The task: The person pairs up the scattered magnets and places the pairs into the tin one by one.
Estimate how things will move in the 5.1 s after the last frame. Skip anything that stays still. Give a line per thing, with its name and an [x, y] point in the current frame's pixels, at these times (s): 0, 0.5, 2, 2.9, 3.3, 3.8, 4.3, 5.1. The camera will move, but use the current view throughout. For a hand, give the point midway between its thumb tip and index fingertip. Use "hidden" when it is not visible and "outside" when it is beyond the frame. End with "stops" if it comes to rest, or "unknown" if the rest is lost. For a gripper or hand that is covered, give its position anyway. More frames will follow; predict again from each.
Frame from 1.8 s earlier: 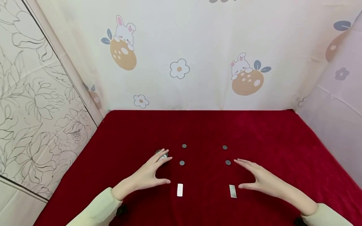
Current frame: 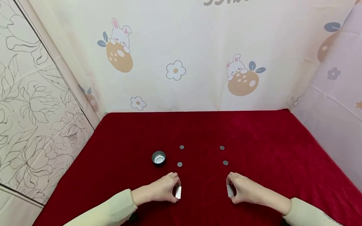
rectangular silver magnet: [178, 192] [183, 190] [193, 190] [197, 192] [198, 192] [197, 192] [198, 190] [189, 172]
rectangular silver magnet: [230, 191] [224, 190] [209, 189] [202, 192] [203, 192] [203, 193] [203, 191] [194, 175]
left hand: [185, 195] [188, 194] [199, 193] [203, 194] [194, 181] [175, 166] [164, 160] [164, 157]
right hand: [237, 194] [231, 193] [216, 193] [208, 195] [208, 194] [207, 195] [206, 192] [198, 173]

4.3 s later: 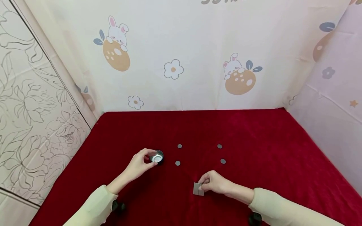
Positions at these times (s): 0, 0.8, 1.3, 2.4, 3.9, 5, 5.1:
rectangular silver magnet: [196, 188] [187, 171] [181, 162] [166, 155] [157, 155] stops
rectangular silver magnet: [201, 190] [192, 174] [185, 166] [169, 158] [160, 158] stops
right hand: [204, 190] [196, 171] [189, 163] [174, 155] [165, 155] stops

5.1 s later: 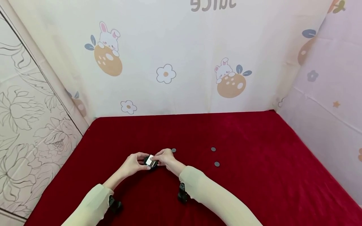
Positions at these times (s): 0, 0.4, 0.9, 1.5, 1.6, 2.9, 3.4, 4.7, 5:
round gray magnet: [172, 167] [172, 167] [172, 167] [172, 167] [172, 167] [172, 167] [172, 167] [182, 167] [185, 166]
round gray magnet: [217, 164] [217, 164] [217, 164] hidden hidden hidden [216, 163] [205, 164] [202, 164]
left hand: [154, 162] [155, 162] [155, 161] [163, 154] [165, 155] [179, 166] [180, 169] [189, 169] [191, 169]
right hand: [157, 159] [157, 159] [163, 159] [185, 155] [188, 155] [218, 162] [221, 165] [210, 166] [207, 166]

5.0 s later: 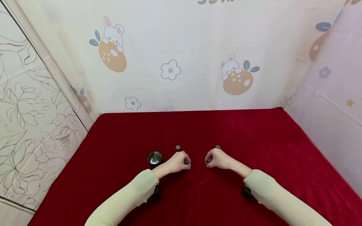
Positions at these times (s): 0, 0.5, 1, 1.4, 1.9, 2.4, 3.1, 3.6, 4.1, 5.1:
round gray magnet: [206, 163] [204, 164] [201, 164] [199, 164] [199, 165] [199, 165] [198, 164] [198, 165] [198, 165] hidden
left hand: [196, 167] [201, 167] [202, 167] [202, 167] [201, 166] [197, 165] [181, 163] [169, 161] [161, 158] [157, 158]
right hand: [212, 165] [209, 165] [206, 166] [204, 167] [204, 166] [203, 165] [201, 167] stops

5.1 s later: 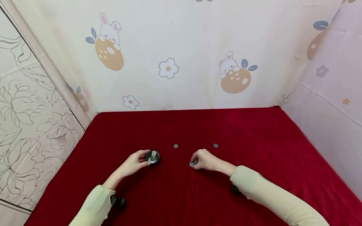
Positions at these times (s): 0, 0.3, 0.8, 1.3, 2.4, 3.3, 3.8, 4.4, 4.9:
round gray magnet: [192, 164] [189, 164] [183, 161] [174, 159] [160, 156] [152, 155] [151, 155] [153, 156] hidden
right hand: [198, 166] [196, 165] [188, 163] [180, 162] [165, 159] [158, 158] [157, 158] [160, 158] [170, 156]

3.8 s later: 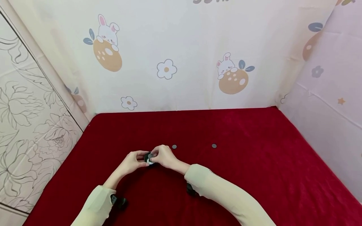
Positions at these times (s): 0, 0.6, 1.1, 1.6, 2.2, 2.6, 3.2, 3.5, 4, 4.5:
left hand: [154, 159] [154, 159] [156, 153] [163, 149] [174, 147] [179, 146] stops
right hand: [155, 158] [158, 158] [168, 156] [180, 154] [196, 151] [205, 148] [216, 145] [218, 145] stops

